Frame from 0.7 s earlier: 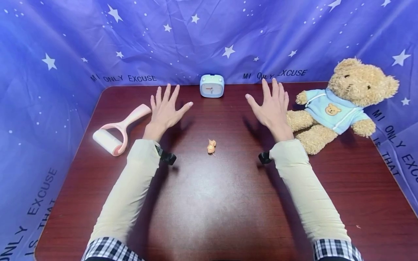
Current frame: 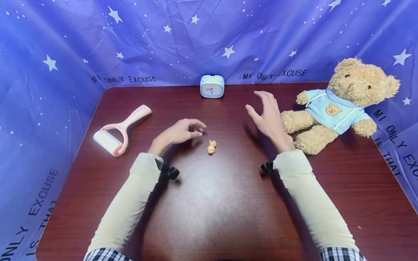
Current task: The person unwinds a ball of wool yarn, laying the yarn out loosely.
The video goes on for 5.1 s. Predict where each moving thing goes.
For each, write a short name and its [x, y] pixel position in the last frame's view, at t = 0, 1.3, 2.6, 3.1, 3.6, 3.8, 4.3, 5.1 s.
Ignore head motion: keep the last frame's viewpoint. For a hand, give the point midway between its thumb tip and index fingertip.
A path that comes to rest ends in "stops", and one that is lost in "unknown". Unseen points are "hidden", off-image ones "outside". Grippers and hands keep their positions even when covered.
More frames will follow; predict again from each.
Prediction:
small ball of orange yarn: [212, 148] [214, 146] [202, 132] [196, 131] [192, 130] [191, 130] [188, 128] [185, 127]
left hand: [206, 131] [215, 142] [199, 129] [193, 129] [189, 128] [188, 127] [185, 127] [182, 126]
right hand: [254, 98] [232, 123] [227, 131] [243, 121] [264, 113] [271, 111] [294, 102] [320, 95]

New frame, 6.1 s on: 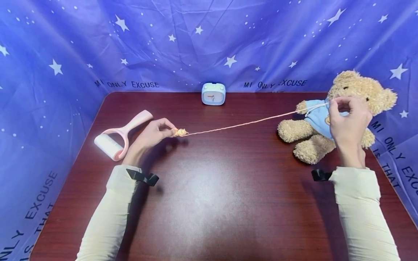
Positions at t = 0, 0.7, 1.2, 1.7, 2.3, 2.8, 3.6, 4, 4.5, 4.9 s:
small ball of orange yarn: [181, 133] [186, 130] [195, 134] [201, 132] [204, 130] [205, 128] [200, 129] [197, 128] [194, 129] [192, 130]
left hand: [178, 131] [183, 129] [192, 132] [198, 131] [200, 129] [201, 128] [195, 128] [193, 128] [189, 129] [187, 129]
right hand: [338, 99] [276, 130] [265, 142] [249, 139] [220, 134] [206, 137] [224, 125] [240, 119] [263, 111] [281, 105]

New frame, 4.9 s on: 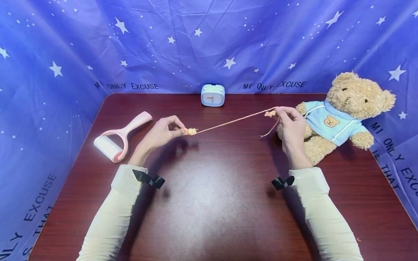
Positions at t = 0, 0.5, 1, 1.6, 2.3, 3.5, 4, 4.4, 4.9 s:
small ball of orange yarn: [191, 131] [190, 133] [190, 131] [192, 128] [194, 126] [199, 125] [199, 126] stops
left hand: [187, 130] [186, 132] [186, 130] [187, 127] [189, 124] [195, 124] [195, 125] [192, 126] [191, 126]
right hand: [280, 107] [303, 100] [296, 101] [254, 128] [250, 134] [206, 133] [203, 135] [217, 126] [235, 121]

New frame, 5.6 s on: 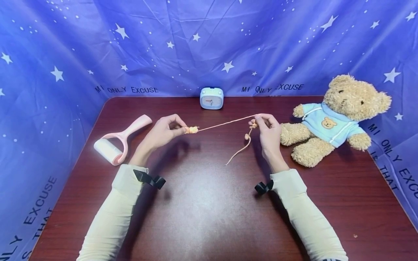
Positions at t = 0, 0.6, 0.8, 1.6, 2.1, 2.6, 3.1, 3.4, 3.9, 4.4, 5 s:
right hand: [259, 115] [272, 110] [275, 110] [286, 107] [261, 121] [249, 133] [240, 132] [227, 130] [205, 130] [207, 130] [205, 136]

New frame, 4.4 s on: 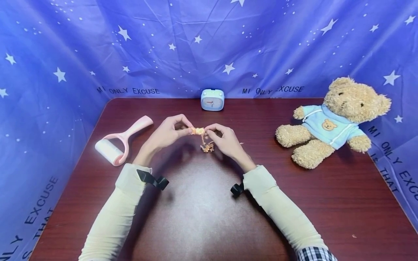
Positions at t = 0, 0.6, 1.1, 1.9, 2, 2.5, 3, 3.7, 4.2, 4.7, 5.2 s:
small ball of orange yarn: [199, 131] [199, 130] [197, 130] [192, 128] stops
left hand: [195, 130] [194, 128] [193, 127] [188, 127] stops
right hand: [208, 131] [206, 137] [216, 133] [249, 118] [252, 117] [264, 111] [278, 107] [294, 104] [288, 108] [261, 121] [254, 127]

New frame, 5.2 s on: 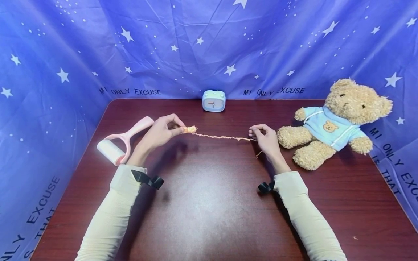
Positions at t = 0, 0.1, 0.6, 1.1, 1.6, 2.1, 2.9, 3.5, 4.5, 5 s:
right hand: [255, 128] [254, 127] [239, 128] [213, 132] [200, 137] [216, 126] [239, 118] [261, 114] [281, 111] [268, 120]

